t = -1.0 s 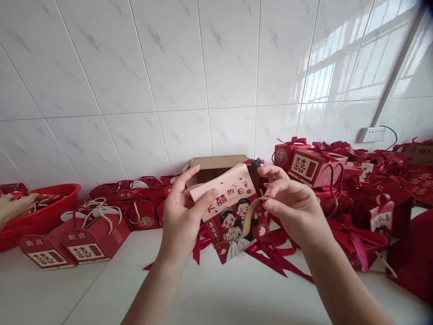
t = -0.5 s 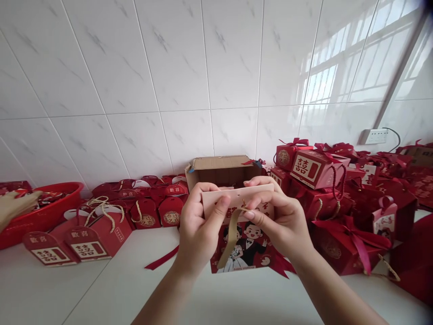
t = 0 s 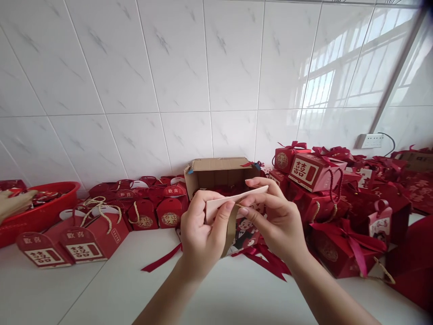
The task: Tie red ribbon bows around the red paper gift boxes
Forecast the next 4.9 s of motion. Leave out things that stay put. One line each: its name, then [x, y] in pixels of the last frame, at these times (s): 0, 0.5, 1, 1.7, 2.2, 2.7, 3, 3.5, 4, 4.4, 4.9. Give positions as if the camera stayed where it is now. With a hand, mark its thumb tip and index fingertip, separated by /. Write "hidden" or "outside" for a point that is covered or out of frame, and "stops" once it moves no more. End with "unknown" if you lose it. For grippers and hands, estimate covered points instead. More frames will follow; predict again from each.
red and pink paper gift box with cartoon couple: [239, 221] [238, 221] [246, 213] [243, 236] [252, 222] [255, 223] [254, 221] [251, 207] [243, 207] [244, 211] [236, 230]
gold ribbon strap: [231, 229] [249, 221] [249, 222] [205, 211] [230, 258] [232, 260] [233, 263] [235, 253] [232, 228] [227, 219] [223, 207]
left hand: [230, 202]/[224, 206] [233, 206]/[231, 207] [248, 213]/[224, 187] [208, 206]/[187, 192] [237, 228]/[248, 223] [238, 231]/[251, 224] [241, 230]/[253, 232] [232, 226]/[251, 227] [239, 225]/[236, 210] [238, 218]/[236, 204] [232, 208]/[234, 206]
right hand: [241, 208]/[242, 208] [249, 203]/[254, 196] [248, 198]/[262, 195] [246, 233]/[254, 228] [251, 240]/[261, 243] [254, 238]/[265, 241] [253, 240]/[263, 240] [260, 232]/[270, 241] [252, 220]/[264, 221] [248, 219]/[261, 219] [236, 216]/[245, 208]

